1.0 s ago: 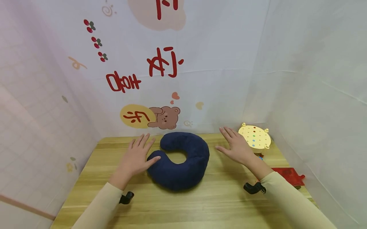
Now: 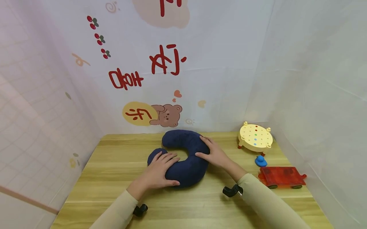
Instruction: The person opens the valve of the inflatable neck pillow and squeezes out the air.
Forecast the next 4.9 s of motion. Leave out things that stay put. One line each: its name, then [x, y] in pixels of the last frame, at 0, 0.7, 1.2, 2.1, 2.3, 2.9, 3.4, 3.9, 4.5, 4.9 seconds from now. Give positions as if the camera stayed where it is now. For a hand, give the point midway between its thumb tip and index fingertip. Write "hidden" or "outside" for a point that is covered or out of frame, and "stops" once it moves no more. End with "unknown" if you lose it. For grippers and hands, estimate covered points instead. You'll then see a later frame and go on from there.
navy blue inflatable neck pillow: [192, 163] [191, 164] [189, 166] [185, 164] stops
left hand: [180, 172] [172, 166] [165, 159] [179, 168] [176, 165] [192, 168] [196, 167] stops
right hand: [198, 146] [200, 150] [203, 158] [195, 167] [193, 168] [194, 168] [210, 166] [212, 171] [215, 173] [216, 175]

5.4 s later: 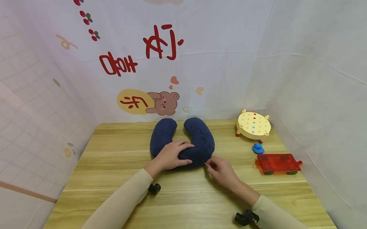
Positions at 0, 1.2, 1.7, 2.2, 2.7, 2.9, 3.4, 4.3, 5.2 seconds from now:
left hand: [193, 155] [193, 154] [193, 154] [193, 154] [193, 154] [193, 154] [183, 154] [175, 151] [176, 151]
right hand: [207, 168] [192, 172] [184, 174] [178, 175] [174, 176] [173, 176] [173, 176] [172, 175] [166, 176]

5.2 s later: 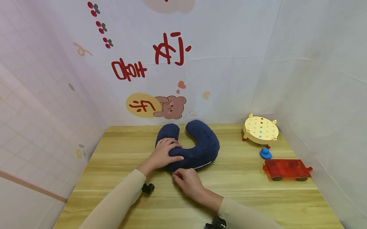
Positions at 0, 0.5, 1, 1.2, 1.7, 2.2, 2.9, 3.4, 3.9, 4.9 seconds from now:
left hand: [182, 154] [182, 154] [182, 153] [182, 153] [177, 151] [175, 150] [176, 150] stops
right hand: [172, 178] [169, 178] [167, 177] [165, 176] [166, 175] [168, 174] [166, 173] [168, 174] [183, 169] [201, 155]

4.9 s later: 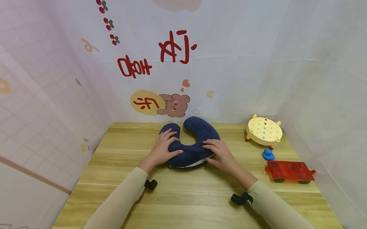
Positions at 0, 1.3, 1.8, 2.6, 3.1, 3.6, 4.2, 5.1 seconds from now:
left hand: [181, 147] [193, 154] [193, 152] [193, 148] [192, 144] [195, 148] [197, 154] [197, 153]
right hand: [204, 154] [202, 152] [202, 151] [202, 148] [201, 145] [201, 145] [200, 149] [197, 155]

